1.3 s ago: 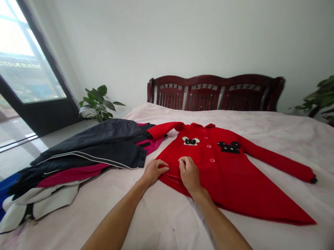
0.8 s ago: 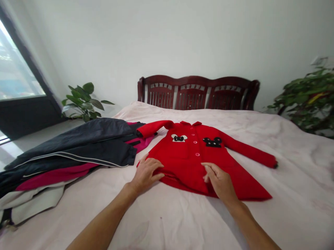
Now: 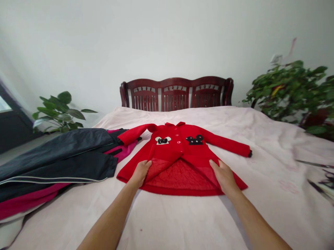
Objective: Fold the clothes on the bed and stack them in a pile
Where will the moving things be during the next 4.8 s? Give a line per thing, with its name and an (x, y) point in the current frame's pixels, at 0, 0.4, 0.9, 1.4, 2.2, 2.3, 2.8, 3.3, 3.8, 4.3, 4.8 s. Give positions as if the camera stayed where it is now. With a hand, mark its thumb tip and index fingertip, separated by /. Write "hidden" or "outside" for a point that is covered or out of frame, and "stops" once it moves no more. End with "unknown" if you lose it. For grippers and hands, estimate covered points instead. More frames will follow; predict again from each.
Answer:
left hand: (154, 158)/(153, 165) (150, 157)/(150, 164) (162, 187)/(167, 177) (185, 187)/(184, 172) (178, 183)/(183, 174) (179, 189)/(186, 177) (176, 193)/(186, 179) (180, 195)/(187, 180) (181, 194)/(188, 183) (181, 196)/(188, 184) (196, 193)/(202, 187)
right hand: (210, 158)/(208, 160) (210, 161)/(208, 167) (199, 179)/(192, 176) (189, 164)/(186, 161) (191, 167)/(189, 170) (192, 175)/(191, 178) (192, 187)/(192, 194) (204, 185)/(202, 188) (203, 192)/(202, 197) (262, 180)/(256, 181) (250, 188)/(244, 185)

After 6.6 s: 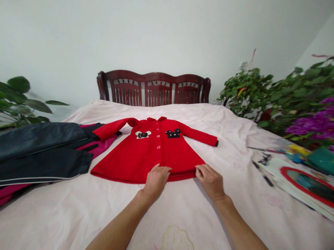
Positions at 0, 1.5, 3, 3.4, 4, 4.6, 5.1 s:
left hand: (169, 172)/(173, 170) (153, 167)/(156, 158) (113, 107)/(113, 107) (107, 113)/(107, 113) (156, 130)/(155, 122) (143, 148)/(146, 141) unknown

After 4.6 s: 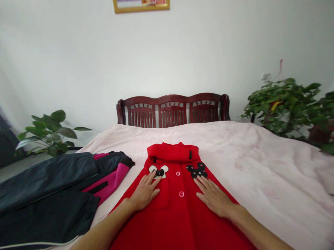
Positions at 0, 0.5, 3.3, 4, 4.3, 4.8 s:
red child's coat: (178, 194) (178, 201) (177, 190) (181, 179) (180, 198) (180, 200)
right hand: (197, 194)/(194, 180) (233, 220)/(235, 201) (194, 162)/(200, 166) (229, 197)/(224, 180) (247, 233)/(221, 209) (190, 245)/(190, 229)

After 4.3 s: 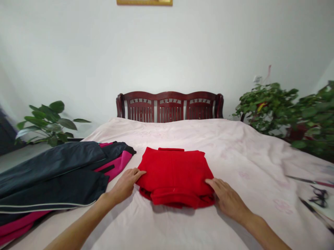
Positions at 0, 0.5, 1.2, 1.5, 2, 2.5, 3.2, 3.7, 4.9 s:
left hand: (131, 184)/(147, 174) (169, 203)/(169, 195) (167, 191)/(166, 188) (162, 192)/(161, 184) (156, 191)/(139, 178) (155, 186)/(145, 180) unknown
right hand: (221, 197)/(205, 183) (181, 201)/(181, 193) (182, 191)/(186, 191) (198, 196)/(197, 196) (177, 196)/(177, 196) (202, 173)/(202, 169) (182, 203)/(181, 199) (206, 163)/(207, 165) (203, 180)/(196, 177)

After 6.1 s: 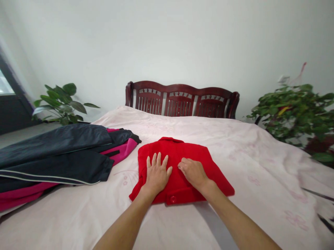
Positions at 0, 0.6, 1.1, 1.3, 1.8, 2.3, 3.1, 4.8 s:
red child's coat: (178, 172) (178, 171) (177, 169) (178, 168) (180, 170) (185, 187) (180, 184) hidden
left hand: (171, 166)/(167, 155) (171, 166)/(167, 156) (171, 166)/(168, 156) (171, 167)/(168, 156) (170, 166)/(168, 156) (161, 167)/(165, 160) (138, 166)/(142, 172) (177, 173)/(179, 165)
right hand: (181, 166)/(180, 169) (193, 156)/(191, 158) (183, 145)/(180, 146) (179, 145)/(176, 146) (206, 152)/(202, 152) (206, 169)/(198, 162) unknown

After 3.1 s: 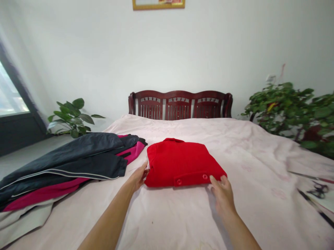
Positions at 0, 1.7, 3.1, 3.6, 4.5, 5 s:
red child's coat: (182, 163) hidden (225, 144) stops
navy track pants with white stripes: (74, 158) (74, 158) (73, 158) (76, 162) (145, 172) (166, 161)
left hand: (149, 160)/(152, 167) (181, 167)/(182, 161) (110, 167)/(116, 156) (62, 163)/(59, 163) (137, 186)/(139, 168) (155, 162)/(158, 158)

